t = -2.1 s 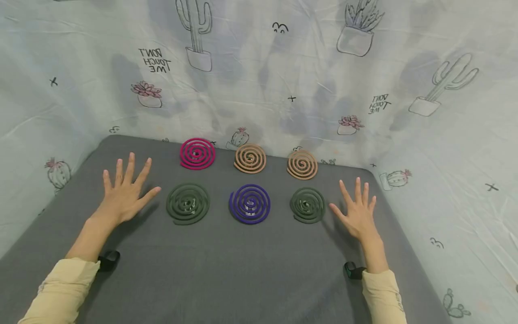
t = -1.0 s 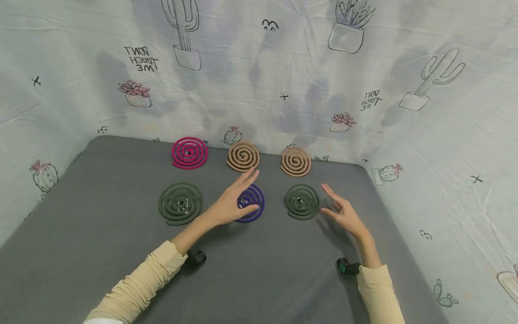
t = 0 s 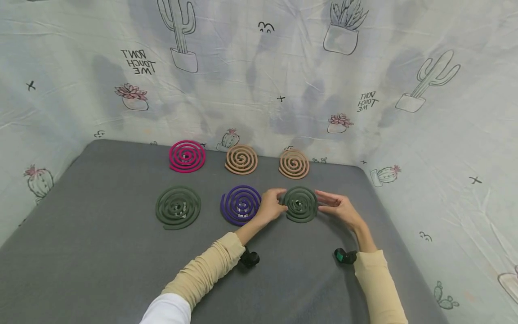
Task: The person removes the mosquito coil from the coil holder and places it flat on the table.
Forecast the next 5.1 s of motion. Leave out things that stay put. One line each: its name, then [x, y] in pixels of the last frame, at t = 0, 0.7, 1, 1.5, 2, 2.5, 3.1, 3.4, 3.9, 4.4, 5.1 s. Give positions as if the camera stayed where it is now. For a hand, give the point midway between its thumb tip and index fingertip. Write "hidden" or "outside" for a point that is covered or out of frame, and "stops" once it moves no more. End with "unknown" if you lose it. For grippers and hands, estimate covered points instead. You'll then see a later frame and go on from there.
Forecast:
right hand: [316, 202] [315, 204] [314, 205] [312, 205] [312, 204] [313, 203] [313, 202] [315, 202] [315, 204] [317, 206] [319, 212]

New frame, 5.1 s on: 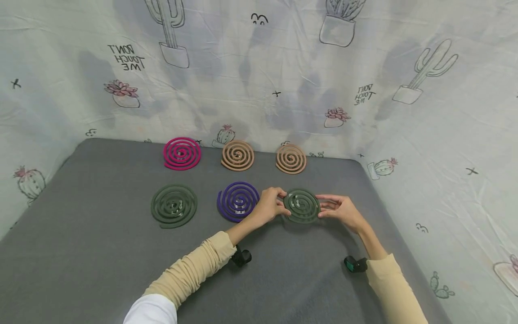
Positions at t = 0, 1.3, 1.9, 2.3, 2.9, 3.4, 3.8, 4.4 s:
small green mosquito coil: [302, 205] [305, 214] [305, 218] [304, 219] [302, 220] stops
left hand: [288, 206] [290, 216] [290, 219] stops
right hand: [316, 207] [320, 217] [320, 219] [319, 220] [317, 222] stops

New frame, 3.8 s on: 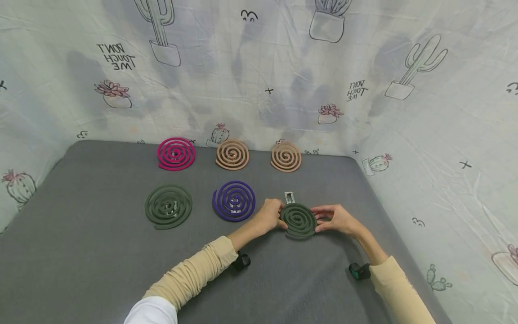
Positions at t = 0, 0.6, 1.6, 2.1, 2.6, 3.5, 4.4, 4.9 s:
left hand: [284, 221] [284, 220] [282, 227] [280, 227] [282, 221] [282, 222] [255, 203] [225, 196]
right hand: [311, 222] [310, 222] [310, 225] [310, 225] [310, 225] [310, 225] [310, 214] [286, 207]

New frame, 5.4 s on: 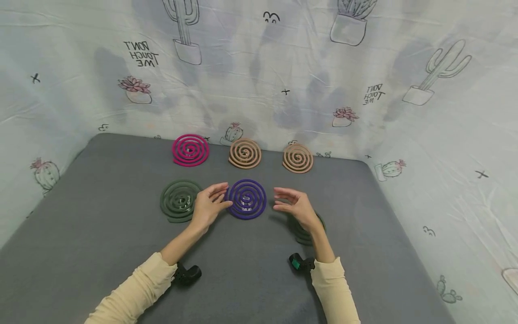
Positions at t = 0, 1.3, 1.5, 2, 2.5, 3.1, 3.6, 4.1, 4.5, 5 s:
left hand: [226, 195] [226, 200] [226, 201] [225, 199] [226, 202] [228, 203] [230, 202] [230, 203] [224, 202] [227, 206]
right hand: [273, 200] [260, 200] [260, 200] [261, 197] [262, 197] [261, 195] [263, 197] [261, 200] [262, 201] [263, 205]

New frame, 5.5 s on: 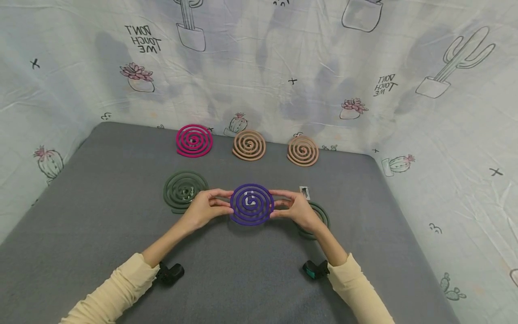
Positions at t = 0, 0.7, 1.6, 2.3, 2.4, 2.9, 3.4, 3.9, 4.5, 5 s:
purple mosquito coil: [252, 204] [254, 212] [254, 226] stops
left hand: [230, 204] [231, 213] [231, 228] [234, 225] stops
right hand: [267, 206] [268, 213] [269, 224] [268, 225] [268, 225] [267, 226] [268, 226] [267, 227] [268, 228] [271, 223]

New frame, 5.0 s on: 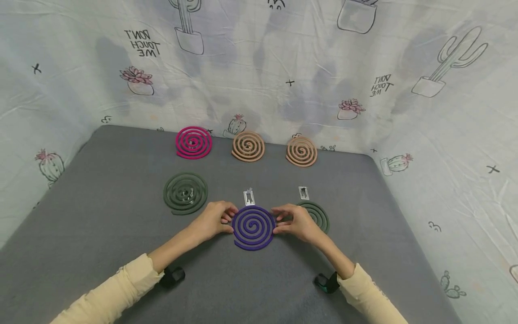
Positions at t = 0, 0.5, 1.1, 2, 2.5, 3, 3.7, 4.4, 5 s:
left hand: [232, 224] [217, 211] [162, 187] [160, 192] [160, 193] [160, 191] [160, 191] [161, 195] [158, 202]
right hand: [270, 223] [254, 212] [217, 197] [198, 189] [196, 192] [195, 192] [195, 191] [197, 194] [198, 204]

